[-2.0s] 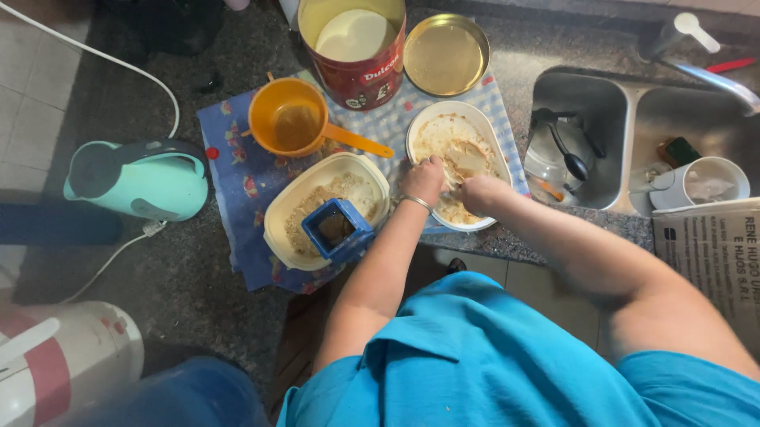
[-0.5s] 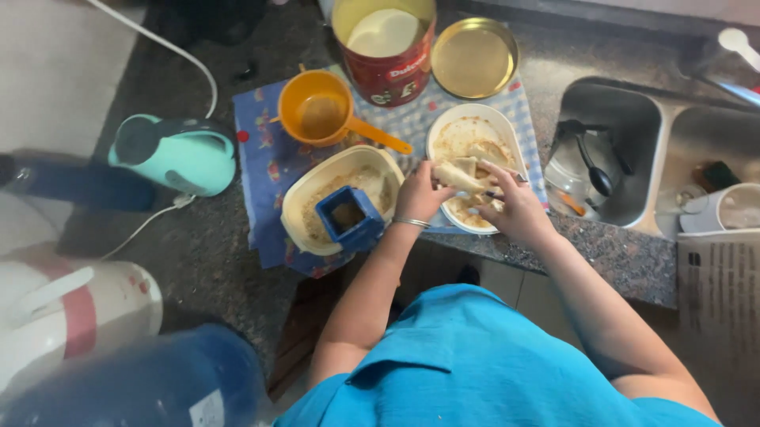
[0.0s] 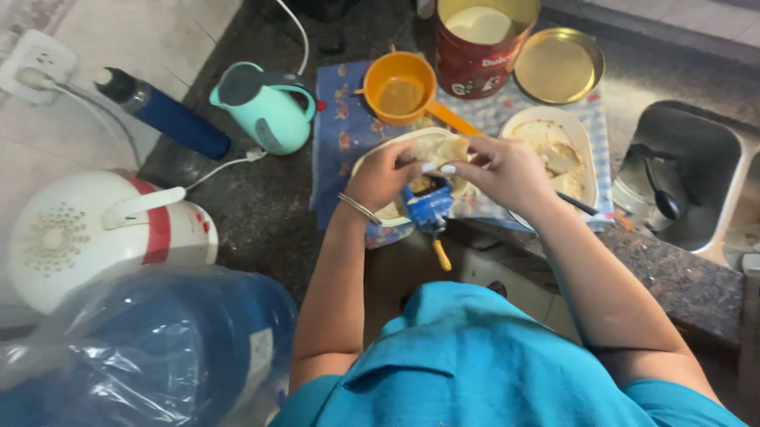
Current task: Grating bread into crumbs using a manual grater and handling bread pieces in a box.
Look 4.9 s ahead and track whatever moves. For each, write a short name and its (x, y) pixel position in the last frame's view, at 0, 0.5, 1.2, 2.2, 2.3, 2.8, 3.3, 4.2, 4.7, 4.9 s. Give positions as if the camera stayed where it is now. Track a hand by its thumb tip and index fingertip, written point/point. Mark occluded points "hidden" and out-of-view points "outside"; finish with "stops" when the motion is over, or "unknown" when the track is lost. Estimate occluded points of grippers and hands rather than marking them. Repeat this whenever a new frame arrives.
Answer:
blue hand-crank grater: (427, 204) (427, 204) (425, 195) (433, 198) (431, 195) (431, 197) (423, 203) (419, 196) stops
large bread chunk: (442, 152) (420, 174) (422, 182) (426, 180) (424, 177) (425, 180) (420, 167) (420, 178) stops
left hand: (430, 165)/(423, 146) (418, 168)/(421, 153) (423, 168)/(423, 159) (423, 176)/(410, 155) (423, 176)/(410, 154) (420, 172)/(406, 158) (419, 166)/(403, 150) (420, 183)/(402, 166) (420, 182)/(404, 154) (417, 183)/(402, 155)
right hand: (456, 168)/(465, 146) (422, 185)/(431, 160) (412, 251)/(410, 255) (486, 223)/(493, 224) (448, 248)/(447, 246) (454, 244)/(457, 238) (439, 238)/(433, 232) (437, 232)/(438, 233) (406, 254)/(409, 257) (426, 238)/(425, 236)

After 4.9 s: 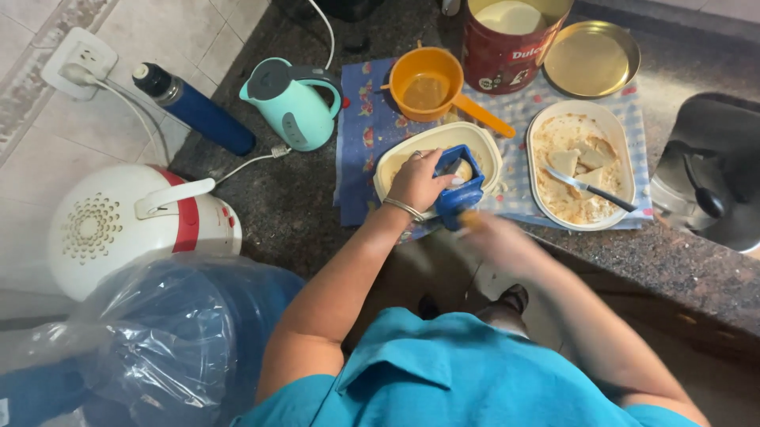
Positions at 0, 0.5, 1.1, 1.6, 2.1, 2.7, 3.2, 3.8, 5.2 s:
left hand: (457, 178)/(440, 150) (456, 176)/(441, 149) (459, 173)/(443, 153) (463, 171)/(444, 156) (466, 170)/(446, 156) (461, 181)/(453, 160) (463, 179)/(448, 161) (463, 178)/(438, 153) (450, 156)/(442, 147)
right hand: (466, 235)/(464, 233) (436, 255)/(434, 247) (488, 232)/(492, 229) (480, 239)/(477, 231) (466, 231)/(461, 238) (526, 217)/(527, 214) (426, 263)/(424, 259) (460, 242)/(457, 249) (477, 243)/(487, 241)

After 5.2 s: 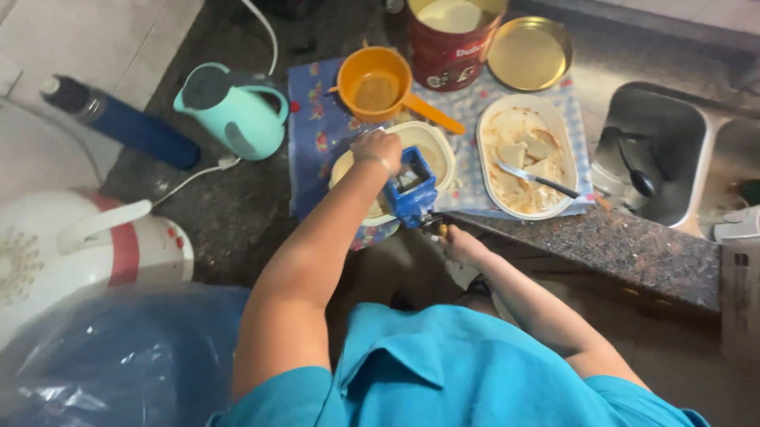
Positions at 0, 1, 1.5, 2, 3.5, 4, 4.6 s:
flat bread piece: (539, 146) (517, 115) (464, 142) (408, 170) (409, 177) (407, 175) (402, 173)
left hand: (402, 153)/(394, 144) (389, 153)/(389, 143) (391, 148)/(390, 140) (412, 147)/(398, 166) (414, 166)/(401, 144) (411, 170)/(395, 153) (408, 170)/(391, 149)
right hand: (438, 236)/(447, 233) (526, 127)/(542, 115) (408, 173)/(409, 158) (458, 206)/(460, 197) (387, 265)/(385, 267) (472, 215)/(481, 215) (459, 225)/(462, 220)

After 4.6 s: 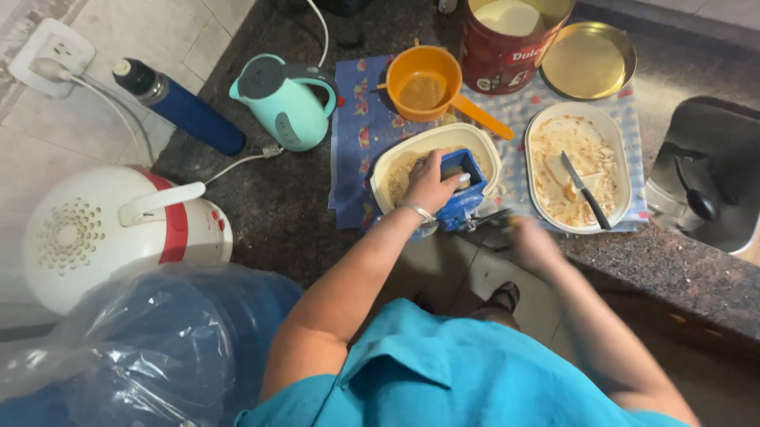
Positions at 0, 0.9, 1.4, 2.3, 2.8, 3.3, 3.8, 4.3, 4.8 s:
bread wedge: (558, 171) (558, 171) (558, 171) (558, 171) (558, 171) (558, 171) (558, 171) (548, 141) (546, 120)
left hand: (466, 175)/(448, 152) (464, 182)/(451, 156) (462, 181)/(447, 162) (452, 165)/(444, 157) (451, 161)/(446, 156) (457, 167)/(443, 152) (442, 163)/(444, 147) (437, 158)/(445, 141) (437, 159)/(436, 144)
right hand: (508, 235)/(510, 230) (435, 270)/(429, 264) (414, 273)/(420, 267) (465, 259)/(468, 256) (419, 280)/(429, 275) (444, 253)/(440, 259) (552, 191)/(562, 171) (544, 162)/(555, 146) (536, 134)/(548, 124)

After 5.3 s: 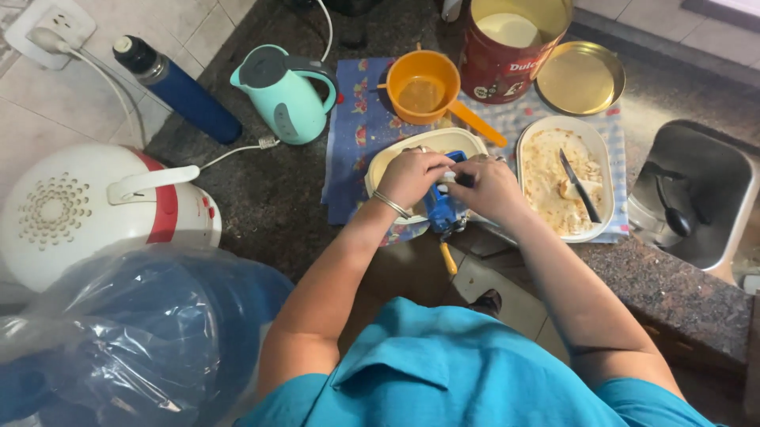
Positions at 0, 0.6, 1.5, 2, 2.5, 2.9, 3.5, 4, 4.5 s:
blue hand-crank grater: (443, 202) (449, 202) (443, 194) (444, 190) (442, 197) (442, 190) (439, 196) (444, 193) (447, 185)
left hand: (451, 168)/(453, 164) (460, 183)/(458, 182) (443, 187)/(439, 186) (442, 185)/(436, 158) (436, 175)/(426, 158) (433, 164)/(425, 153) (430, 161)/(424, 155) (432, 149)/(431, 151) (437, 154)/(429, 147)
right hand: (445, 188)/(449, 169) (427, 267)/(433, 260) (434, 257)/(438, 257) (408, 265)/(408, 268) (501, 235)/(498, 233) (442, 239)/(436, 248) (473, 236)/(476, 233) (449, 244)/(445, 236) (477, 234)/(478, 223)

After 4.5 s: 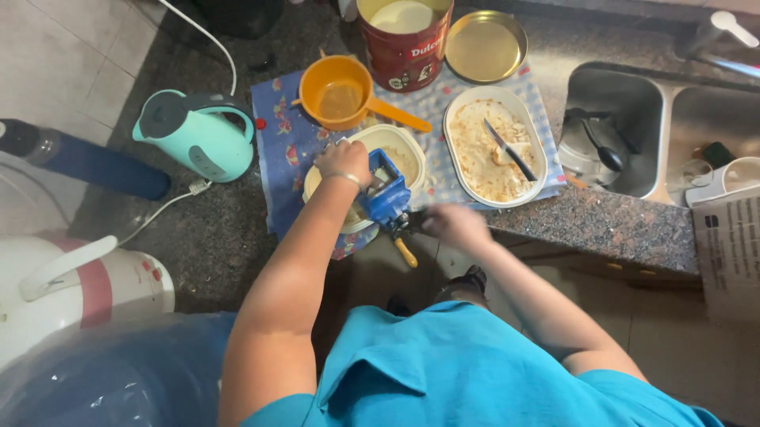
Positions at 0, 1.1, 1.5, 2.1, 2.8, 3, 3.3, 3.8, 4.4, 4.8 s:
blue hand-crank grater: (385, 190) (372, 187) (373, 212) (375, 208) (378, 197) (381, 197) (377, 196) (373, 201) stops
small crusty bread piece: (500, 155) (431, 124) (363, 173) (365, 184) (370, 180) (372, 181) (371, 183) (371, 188) hidden hidden
left hand: (366, 162)/(358, 155) (358, 172)/(341, 159) (367, 171)/(364, 158) (373, 182)/(365, 158) (373, 183)/(361, 165) (379, 182)/(364, 164) (375, 183)/(362, 162) (379, 190)/(367, 168) stops
right hand: (431, 228)/(429, 216) (442, 134)/(444, 122) (370, 185)/(375, 165) (385, 192)/(389, 176) (395, 248)/(396, 243) (437, 228)/(439, 224) (356, 283)/(359, 282) (383, 257)/(389, 256) (404, 259)/(405, 248) (440, 222)/(447, 220)

